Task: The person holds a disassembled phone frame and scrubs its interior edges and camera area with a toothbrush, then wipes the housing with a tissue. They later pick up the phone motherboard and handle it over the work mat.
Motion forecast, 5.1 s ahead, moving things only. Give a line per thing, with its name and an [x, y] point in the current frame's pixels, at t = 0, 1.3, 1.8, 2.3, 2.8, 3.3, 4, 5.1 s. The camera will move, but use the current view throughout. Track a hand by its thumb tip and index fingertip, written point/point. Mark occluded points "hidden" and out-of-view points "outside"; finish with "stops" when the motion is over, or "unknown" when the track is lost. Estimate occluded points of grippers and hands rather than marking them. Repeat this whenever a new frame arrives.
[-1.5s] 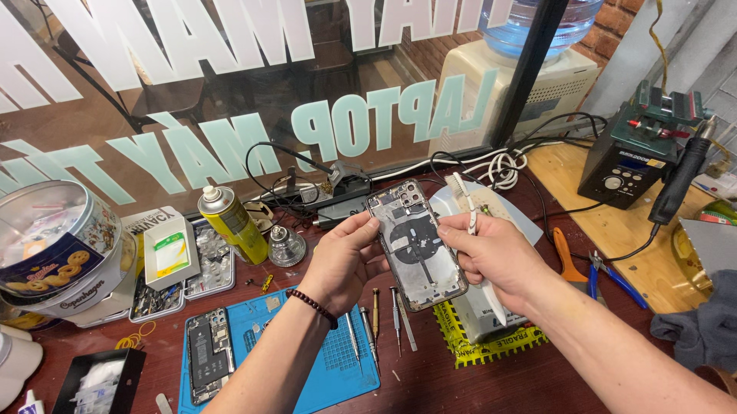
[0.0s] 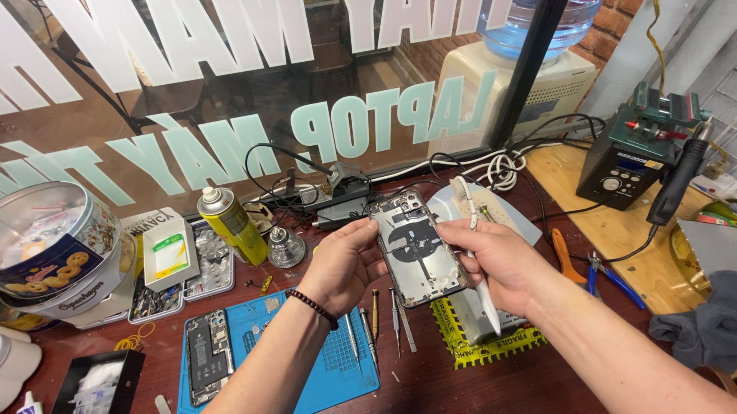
left hand: [373, 222]/[387, 220] [373, 226]/[378, 212] [375, 234]/[386, 201] [377, 237]/[393, 208] [379, 234]/[396, 212] [379, 229]/[399, 229] [378, 220]/[397, 213] [379, 218]/[397, 208]

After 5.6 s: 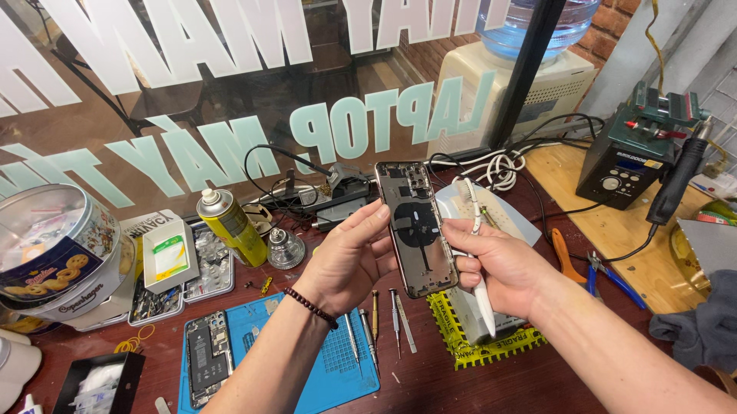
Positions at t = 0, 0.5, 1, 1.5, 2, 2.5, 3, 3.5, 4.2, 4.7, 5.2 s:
gold phone back housing: [416, 229] [417, 228] [415, 227] [416, 229] [415, 231] [413, 235] [414, 237] [413, 237] [414, 235] [420, 221] [385, 209]
white toothbrush: [477, 256] [476, 257] [479, 252] [477, 253] [474, 255] [472, 252] [475, 255] [476, 259] [478, 258] [484, 223] [460, 238]
left hand: [383, 209]/[401, 197] [384, 209]/[404, 201] [376, 214]/[395, 207] [378, 221]/[396, 214] [379, 222]/[398, 215] [384, 236]/[399, 226] [378, 231]/[397, 224] [377, 229]/[393, 219] [377, 228]/[393, 216] [388, 223]/[398, 218] [425, 225]/[392, 203]
right hand: [449, 227]/[443, 226] [449, 227]/[443, 224] [453, 223]/[444, 221] [451, 223]/[445, 225] [447, 228]/[443, 230] [441, 231]/[437, 230] [446, 233]/[439, 232] [447, 238]/[440, 234] [449, 236]/[443, 233] [451, 229]/[447, 220] [430, 238]/[433, 231]

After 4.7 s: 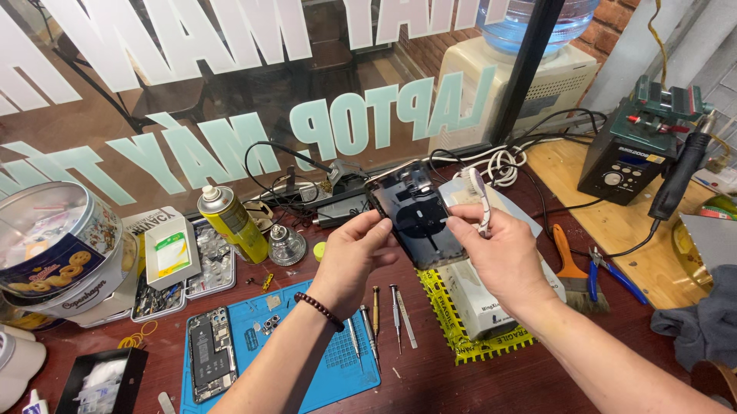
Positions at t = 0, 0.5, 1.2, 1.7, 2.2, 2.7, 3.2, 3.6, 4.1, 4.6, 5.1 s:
gold phone back housing: [420, 216] [385, 204] [344, 230] [365, 250] [366, 256] [391, 248] [403, 234] [360, 263] [248, 274] [229, 320] [172, 339]
white toothbrush: [485, 219] [461, 233] [477, 225] [444, 227] [446, 227] [449, 229] [446, 243] [435, 283] [424, 324] [416, 314] [416, 314]
left hand: [388, 219]/[398, 213] [425, 220]/[392, 198] [310, 198]/[385, 189] [337, 210]/[404, 218] [345, 215]/[404, 225] [360, 212]/[415, 232] [365, 207]/[401, 222] [297, 226]/[366, 220] [192, 251]/[262, 242] [171, 299]/[242, 289] [99, 319]/[178, 301]
right hand: [452, 224]/[447, 216] [431, 234]/[433, 227] [447, 225]/[444, 233] [417, 224]/[409, 208] [413, 224]/[410, 208] [417, 228]/[411, 218] [412, 249]/[417, 238] [414, 248]/[401, 259] [422, 313]/[429, 309] [390, 273]/[391, 261] [245, 287]/[245, 284]

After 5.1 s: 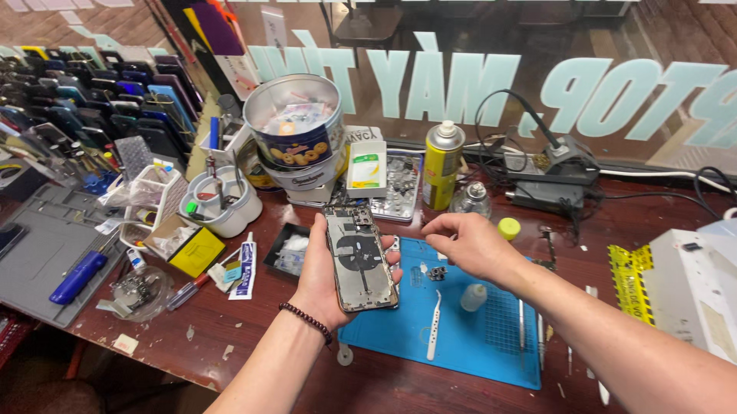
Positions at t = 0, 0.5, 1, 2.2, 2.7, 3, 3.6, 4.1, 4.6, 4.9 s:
gold phone back housing: [360, 258] [216, 222] [197, 218] [379, 219] [382, 219] [382, 216] [491, 144] [610, 146] [622, 156] [617, 157]
crumpled white tissue: [219, 275] [219, 275] [213, 258] [474, 193] [476, 201] [481, 194] [504, 210] outside outside outside
left hand: [316, 213]/[375, 226] [168, 195]/[225, 191] [153, 192]/[206, 187] [338, 178]/[400, 186] [343, 177]/[402, 189] [341, 173]/[405, 184] [436, 98]/[533, 123] [552, 94]/[650, 114] [561, 100]/[669, 126] [551, 98]/[662, 131]
right hand: [428, 239]/[424, 235] [271, 281]/[272, 268] [260, 259]/[261, 266] [480, 195]/[485, 194] [488, 205]/[484, 201] [496, 197]/[495, 191] [514, 233]/[513, 220] [657, 245]/[649, 233] [651, 260]/[644, 254] [670, 253]/[667, 239]

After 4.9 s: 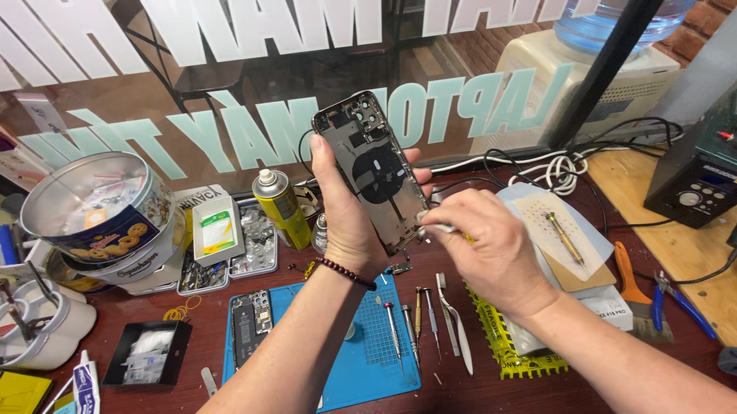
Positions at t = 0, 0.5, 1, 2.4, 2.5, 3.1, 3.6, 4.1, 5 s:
gold phone back housing: [373, 171] [383, 178] [390, 187] [401, 211] [400, 210] [403, 218] [405, 217] [409, 213] [415, 227]
crumpled white tissue: [430, 225] [427, 241] [437, 238] [426, 256] [423, 252] [431, 249] [431, 255] [426, 251] [425, 218]
left hand: [304, 140]/[398, 144] [320, 144]/[412, 154] [336, 139]/[409, 161] [346, 165]/[422, 178] [348, 168]/[423, 179] [354, 173]/[420, 184] [356, 169]/[424, 188] [365, 162]/[431, 181] [365, 178]/[436, 194]
right hand: [426, 232]/[420, 223] [430, 237]/[428, 229] [450, 247]/[438, 240] [432, 258]/[419, 249] [433, 256]/[422, 247] [435, 250]/[425, 241] [429, 256]/[423, 249] [435, 256]/[422, 250] [429, 216]/[425, 202]

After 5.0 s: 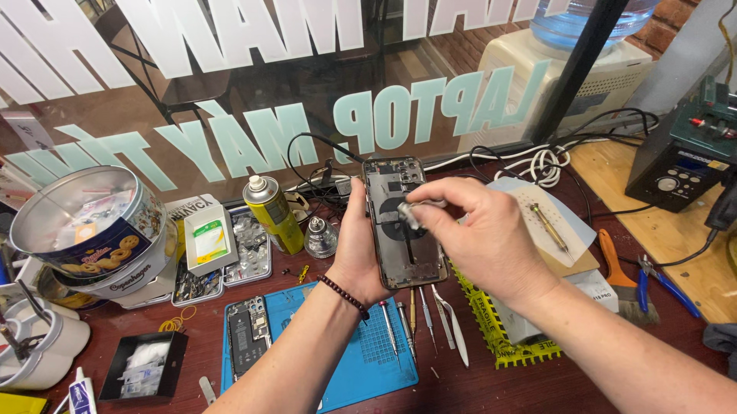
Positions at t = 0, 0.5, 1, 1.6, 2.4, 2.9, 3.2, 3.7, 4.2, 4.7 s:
gold phone back housing: [404, 223] [378, 200] [367, 195] [363, 189] [365, 185] [363, 142] [364, 175] [362, 163] [309, 245] [254, 273]
crumpled white tissue: [412, 212] [384, 267] [389, 258] [420, 227] [394, 260] [468, 217] [460, 219] [447, 230] [375, 219] [331, 209]
left hand: [353, 178]/[423, 189] [316, 163]/[392, 169] [307, 158]/[383, 166] [294, 155]/[386, 156] [302, 153]/[387, 157] [276, 109]/[393, 111] [284, 146]/[386, 132] [273, 139]/[393, 129] [248, 228]/[315, 211] [194, 265]/[259, 245]
right hand: [416, 210]/[411, 197] [392, 261]/[392, 259] [393, 254]/[392, 252] [429, 231]/[425, 226] [403, 250]/[402, 245] [477, 211]/[463, 205] [470, 215]/[459, 201] [461, 225]/[453, 214] [382, 217]/[376, 219] [331, 210]/[332, 203]

